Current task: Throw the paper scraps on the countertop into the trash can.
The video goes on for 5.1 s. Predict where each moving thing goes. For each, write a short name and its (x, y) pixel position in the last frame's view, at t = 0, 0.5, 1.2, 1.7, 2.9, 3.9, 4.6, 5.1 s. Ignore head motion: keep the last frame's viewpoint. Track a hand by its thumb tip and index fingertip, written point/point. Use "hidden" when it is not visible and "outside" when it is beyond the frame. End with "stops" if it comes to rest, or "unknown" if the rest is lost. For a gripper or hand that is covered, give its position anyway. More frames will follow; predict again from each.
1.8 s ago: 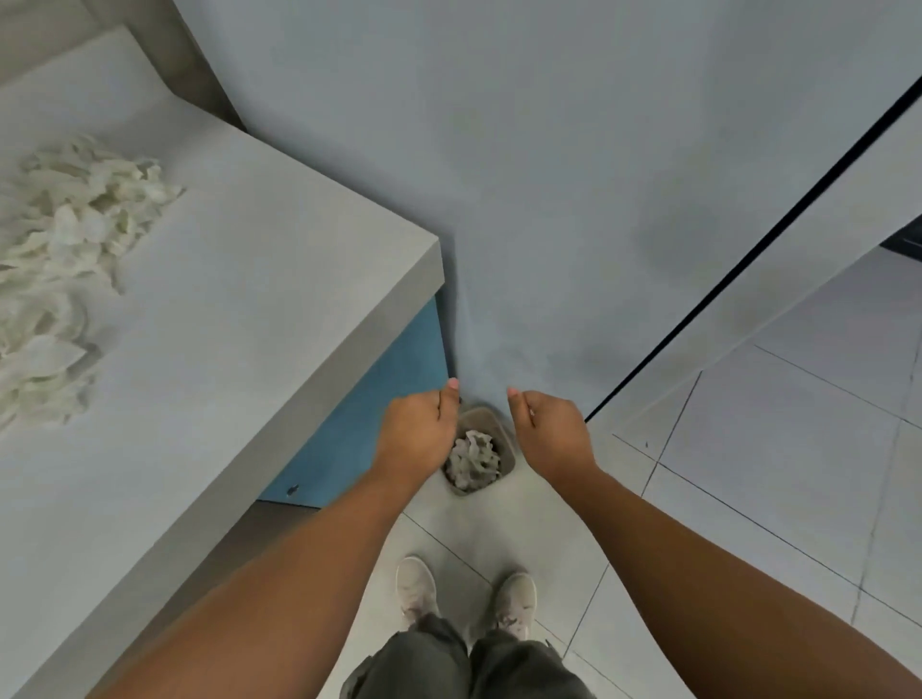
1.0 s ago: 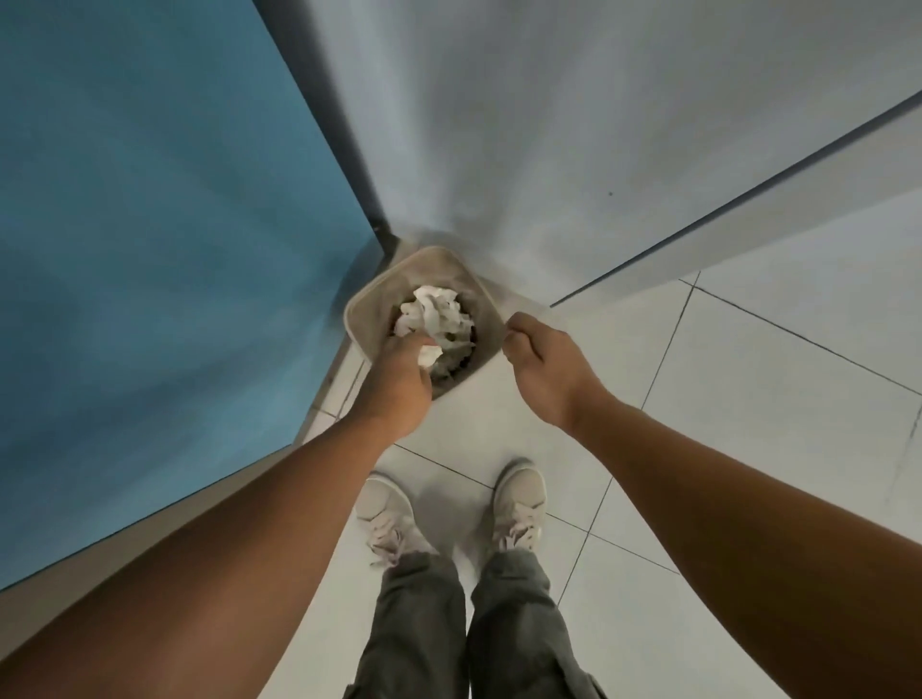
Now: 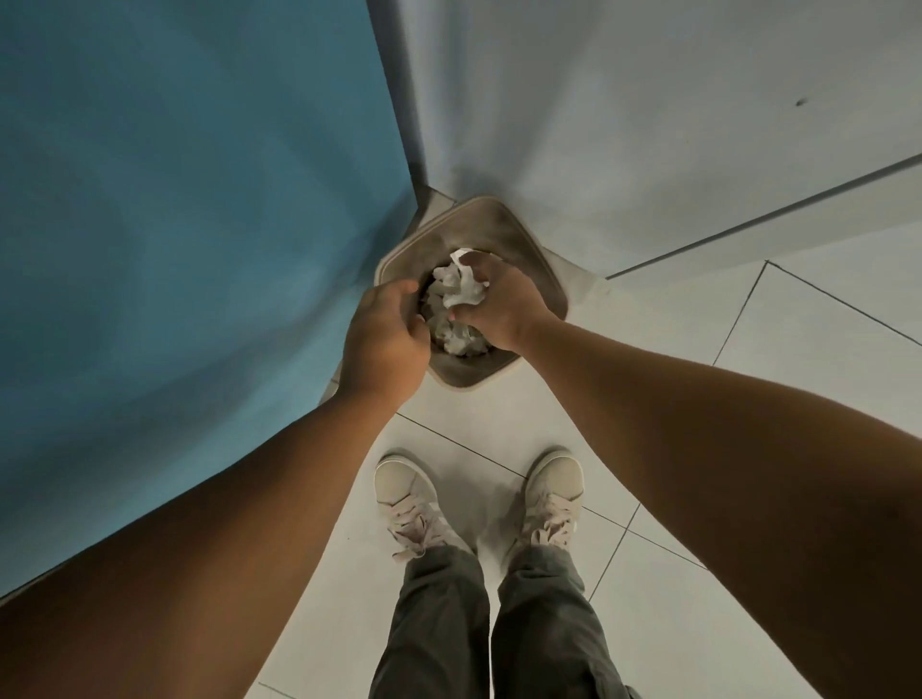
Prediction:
left hand: (415, 317)/(412, 284) (428, 308)/(412, 258) unknown
right hand: (446, 311)/(460, 263) (501, 331)/(492, 260) unknown

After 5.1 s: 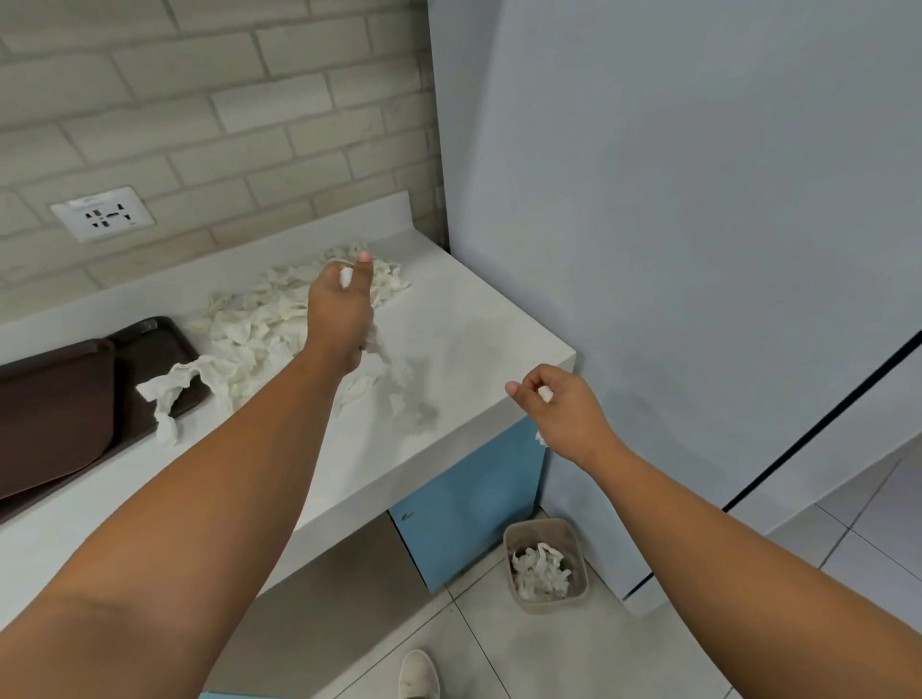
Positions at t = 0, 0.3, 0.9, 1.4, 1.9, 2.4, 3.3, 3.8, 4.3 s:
long twisted white paper strip: (360, 368) (463, 394) (546, 450) (545, 511) (537, 566) (532, 563) hidden hidden hidden
crumpled white paper scrap: (545, 396) (553, 376) hidden hidden (584, 598) (574, 581) (556, 557) hidden hidden
left hand: (365, 250)/(363, 265) (455, 279)/(445, 313) (563, 367)/(555, 391) (535, 496)/(551, 484) (539, 556)/(545, 546) (532, 563)/(536, 544) (522, 550)/(527, 537) (539, 510)/(540, 489) (451, 454)/(448, 425)
right hand: (509, 380)/(527, 399) (528, 353)/(555, 391) (605, 407)/(620, 446) (609, 512)/(606, 515) (587, 604)/(579, 597) (569, 582)/(565, 574) (553, 556)/(553, 546) (567, 521)/(572, 503) (508, 450)/(506, 422)

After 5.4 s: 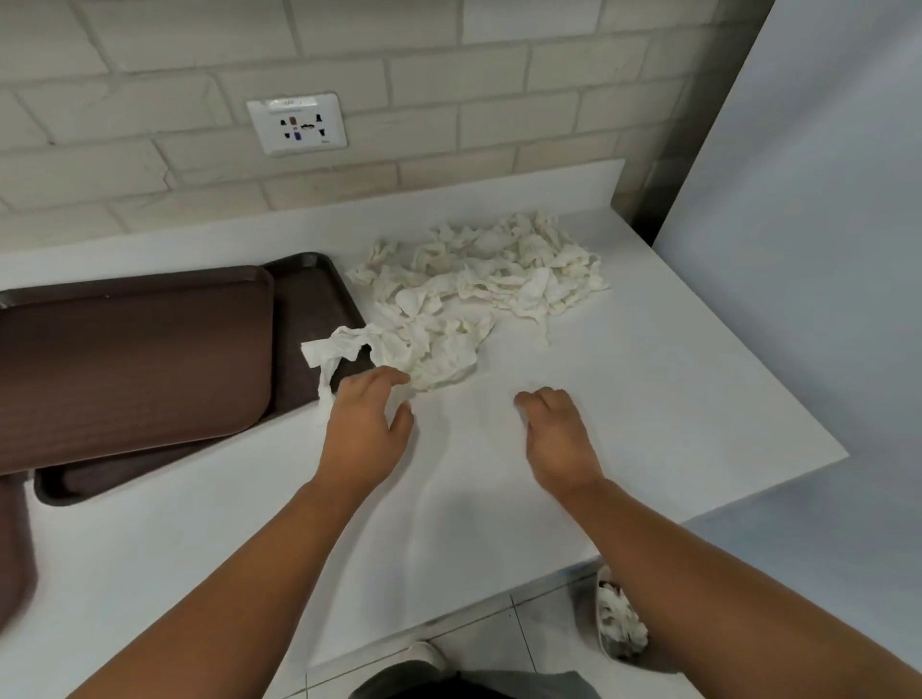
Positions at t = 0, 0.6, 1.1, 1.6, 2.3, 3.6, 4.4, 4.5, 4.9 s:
thin white paper shred: (521, 408) hidden hidden hidden hidden (670, 630) hidden hidden hidden
small torn white paper piece: hidden (383, 371) (435, 375) (687, 518) hidden (637, 606) hidden hidden hidden
left hand: (403, 409)/(406, 381) (387, 382)/(383, 358) (453, 364)/(422, 357) (737, 502)/(694, 538) (783, 650)/(754, 679) (635, 597)/(640, 593) (687, 597)/(691, 580) (721, 594)/(721, 576) (851, 578)/(840, 539)
right hand: (539, 431)/(520, 404) (494, 388)/(514, 428) (541, 403)/(568, 449) (831, 551)/(862, 632) (821, 691)/outside (669, 633)/(668, 635) (713, 624)/(729, 605) (744, 617)/(759, 596) (903, 613)/(912, 572)

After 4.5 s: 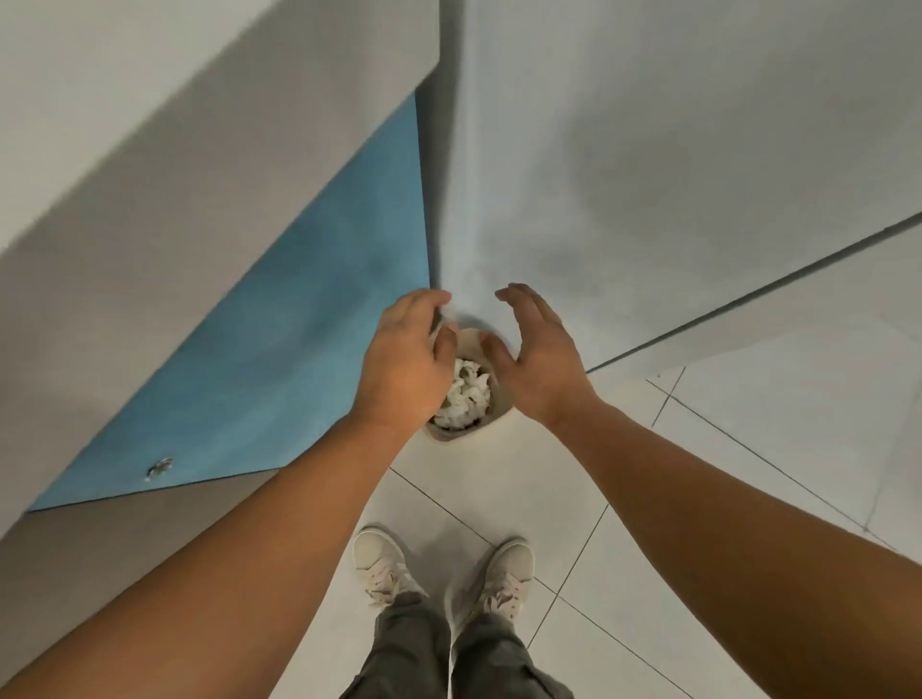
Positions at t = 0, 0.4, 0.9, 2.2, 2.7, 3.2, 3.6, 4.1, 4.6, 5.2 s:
long ragged white paper strip: hidden hidden hidden hidden hidden outside outside outside hidden (280, 390)
left hand: (448, 323)/(445, 297) (325, 86)/outside unknown
right hand: (487, 332)/(501, 292) (525, 120)/outside unknown

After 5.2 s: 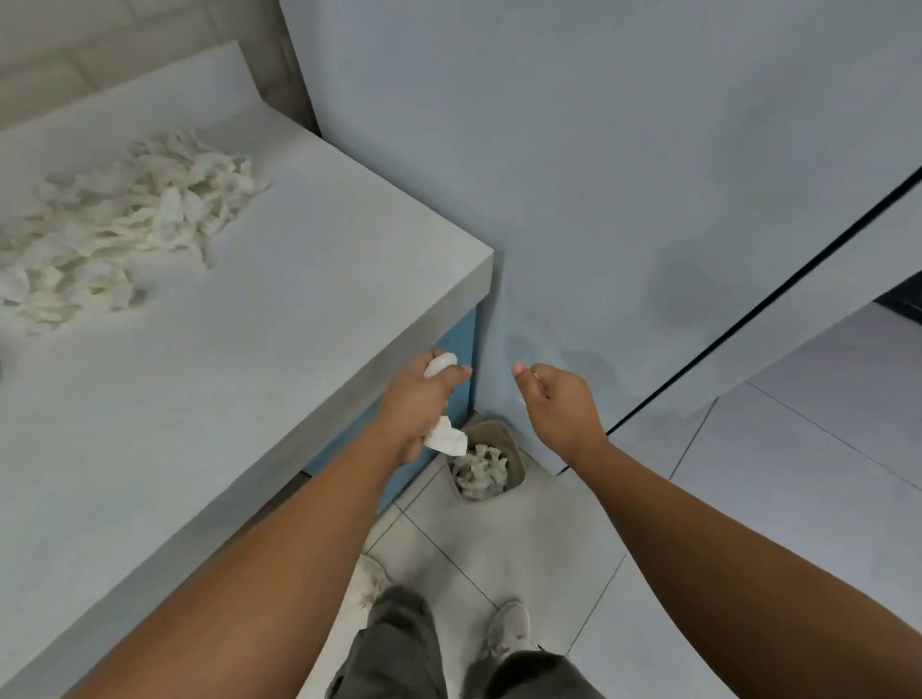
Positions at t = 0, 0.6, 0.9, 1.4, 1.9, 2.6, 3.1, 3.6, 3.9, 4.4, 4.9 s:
long ragged white paper strip: (444, 411) (472, 477) (478, 465) (482, 460) (480, 455) hidden hidden hidden hidden hidden hidden
torn white paper piece: hidden (530, 454) (522, 470) (512, 476) (490, 454) hidden hidden hidden hidden hidden hidden
curled white paper scrap: hidden hidden hidden hidden hidden hidden (104, 288) (104, 288) (104, 288) (95, 295) (106, 270)
left hand: (466, 365)/(458, 372) (469, 427)/(478, 430) (467, 452)/(468, 437) (477, 466)/(480, 448) (459, 459)/(462, 445) (482, 428)/(483, 409) (464, 352)/(460, 312) (220, 313)/(200, 269) (63, 334)/(43, 296) outside (42, 310)/(32, 284)
right hand: (519, 362)/(539, 404) (520, 446)/(530, 463) (512, 460)/(518, 474) (518, 477)/(509, 472) (485, 456)/(492, 440) (510, 440)/(517, 416) (511, 361)/(515, 319) (296, 303)/(286, 256) (145, 314)/(144, 281) (89, 314)/(102, 295) (108, 268)/(117, 268)

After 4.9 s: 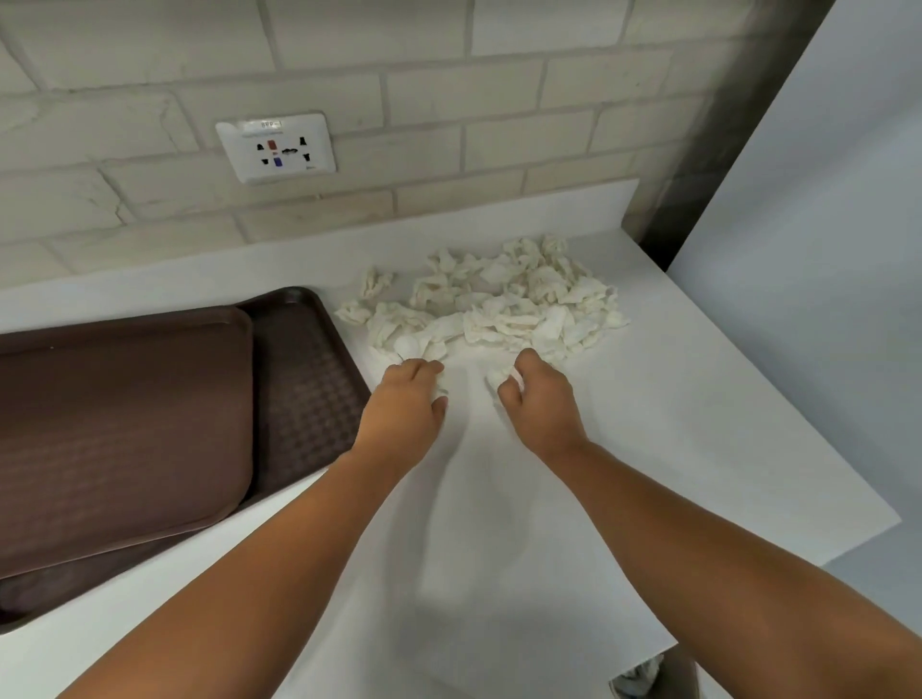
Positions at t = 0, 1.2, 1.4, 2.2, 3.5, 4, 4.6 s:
crumpled white paper wad: (436, 382) hidden hidden hidden (656, 660) hidden hidden
curled white paper scrap: (507, 379) outside outside hidden (674, 677) hidden hidden
left hand: (442, 393)/(438, 361) (839, 585)/(786, 639) (890, 646)/outside (708, 691)/outside (645, 657)/(647, 635) (826, 689)/(792, 642) outside/(896, 554)
right hand: (512, 380)/(523, 386) (875, 628)/outside outside outside (673, 691)/(676, 665) outside/(826, 675) outside

